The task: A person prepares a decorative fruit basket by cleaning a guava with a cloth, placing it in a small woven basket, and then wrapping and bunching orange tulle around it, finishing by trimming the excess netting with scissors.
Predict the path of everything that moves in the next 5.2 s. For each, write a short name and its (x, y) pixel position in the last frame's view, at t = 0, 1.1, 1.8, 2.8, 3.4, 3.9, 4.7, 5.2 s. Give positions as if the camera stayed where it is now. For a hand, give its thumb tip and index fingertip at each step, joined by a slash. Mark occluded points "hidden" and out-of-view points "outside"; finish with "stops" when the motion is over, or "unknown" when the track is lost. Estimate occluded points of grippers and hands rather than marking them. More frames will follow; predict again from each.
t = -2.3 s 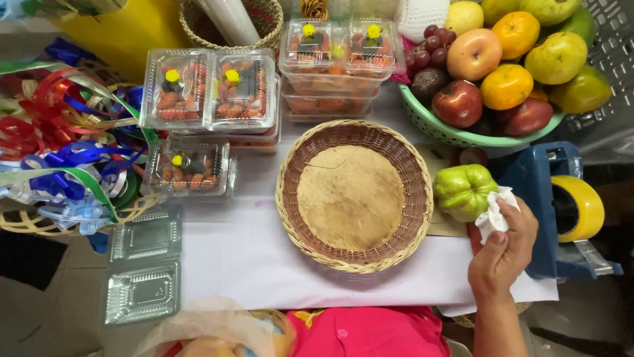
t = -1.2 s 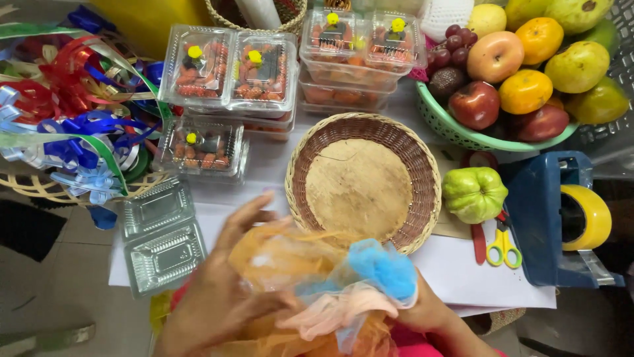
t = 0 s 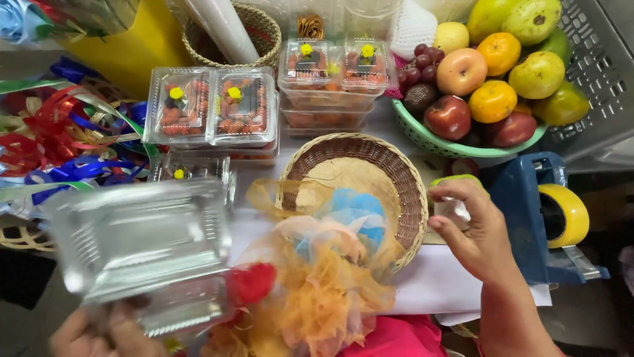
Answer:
white cleaning cloth: (454, 211) outside outside (590, 238) hidden hidden hidden (374, 269)
empty clear plastic clamshell container: (147, 256) outside outside hidden hidden hidden hidden hidden
bunch of orange and multicolored tulle: (319, 268) (346, 256) (348, 253) (329, 266) (308, 270) (383, 198) (331, 230) (335, 218)
crumpled clear plastic wrap: hidden hidden hidden hidden hidden (317, 329) (307, 295) (334, 283)
left hand: (139, 289)/(120, 287) (312, 250)/(326, 235) (302, 251)/(314, 232) (277, 315)/(262, 250) (303, 315)/(310, 283) (253, 352)/(246, 246) (290, 298)/(284, 283) (290, 263)/(302, 252)
right hand: (427, 221)/(431, 193) outside outside (559, 242)/(557, 228) (330, 281)/(327, 278) (374, 219)/(403, 168) (373, 246)/(368, 185) (354, 311)/(354, 234)

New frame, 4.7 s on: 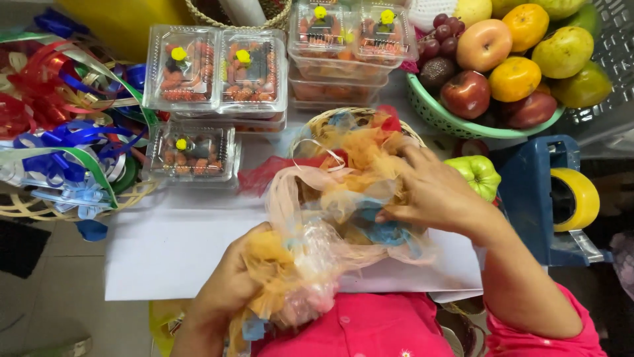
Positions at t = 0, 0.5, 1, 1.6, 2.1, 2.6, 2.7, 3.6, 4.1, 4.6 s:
white cleaning cloth: hidden (382, 242) (377, 232) (371, 221) hidden hidden hidden hidden hidden hidden
bunch of orange and multicolored tulle: (337, 203) (343, 190) (344, 188) (354, 180) (362, 179) (357, 178) (358, 178) (356, 177) (352, 182) (365, 170)
crumpled clear plastic wrap: (312, 268) (340, 256) (308, 324) (314, 309) (312, 297) (275, 319) (265, 324) (238, 334) (235, 326) (235, 326)
left hand: (294, 270)/(289, 255) (295, 235)/(305, 225) (297, 205)/(286, 184) (334, 237)/(304, 183) (325, 316)/(294, 245) (272, 318)/(286, 276) (259, 324)/(276, 294) (227, 339)/(236, 314) (232, 305)/(225, 238) (340, 235)/(333, 197)
right hand: (378, 221)/(376, 159) (361, 284)/(363, 207) (328, 324)/(295, 306) (343, 228)/(352, 197) (371, 190)/(381, 172) (358, 201)/(367, 171) (360, 197)/(371, 174) (358, 199)/(368, 175) (356, 200)/(367, 173) (352, 190)/(354, 194)

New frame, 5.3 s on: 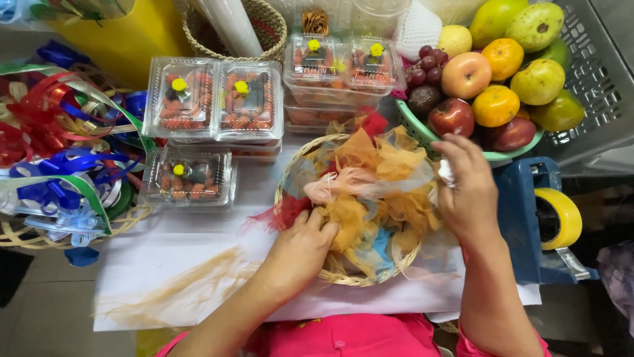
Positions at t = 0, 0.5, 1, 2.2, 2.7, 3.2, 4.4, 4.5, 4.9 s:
white cleaning cloth: (446, 172) (360, 209) (363, 206) (382, 204) (356, 200) (358, 199) hidden hidden hidden
bunch of orange and multicolored tulle: (355, 196) (343, 197) (329, 208) (345, 205) (340, 207) (331, 214) (338, 223) (341, 223) (344, 217)
left hand: (321, 242)/(328, 234) (329, 222)/(336, 202) (232, 298)/(199, 260) (319, 223)/(321, 213) (339, 212)/(340, 191) (292, 319)/(275, 289) (350, 202)/(348, 190) (345, 236)/(338, 190) (301, 290)/(272, 245)
right hand: (449, 187)/(430, 150) (353, 228)/(342, 188) (347, 228)/(349, 186) (363, 209)/(367, 188) (345, 235)/(338, 191) (358, 215)/(355, 198) (355, 208)/(360, 185) (356, 203)/(362, 186) (379, 191)/(382, 167)

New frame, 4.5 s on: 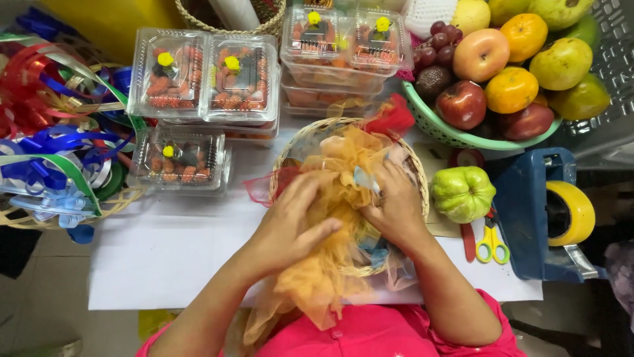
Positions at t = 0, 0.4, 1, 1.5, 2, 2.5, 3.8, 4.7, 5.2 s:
bunch of orange and multicolored tulle: (337, 213) (341, 207) (350, 200) (361, 209) (366, 210) (357, 202) (358, 199) (352, 200) (361, 208)
left hand: (340, 228)/(335, 179) (294, 280)/(265, 234) (221, 288)/(228, 263) (325, 211)/(308, 180) (344, 214)/(339, 183) (313, 188)/(307, 172) (305, 179)/(302, 159) (299, 187)/(306, 153) (344, 228)/(341, 161)
right hand: (354, 193)/(362, 175) (379, 181)/(385, 155) (398, 178)/(404, 146) (389, 187)/(387, 174) (402, 178)/(387, 171) (394, 173)/(399, 151) (407, 177)/(448, 118) (377, 161)/(381, 149) (374, 152)/(366, 130)

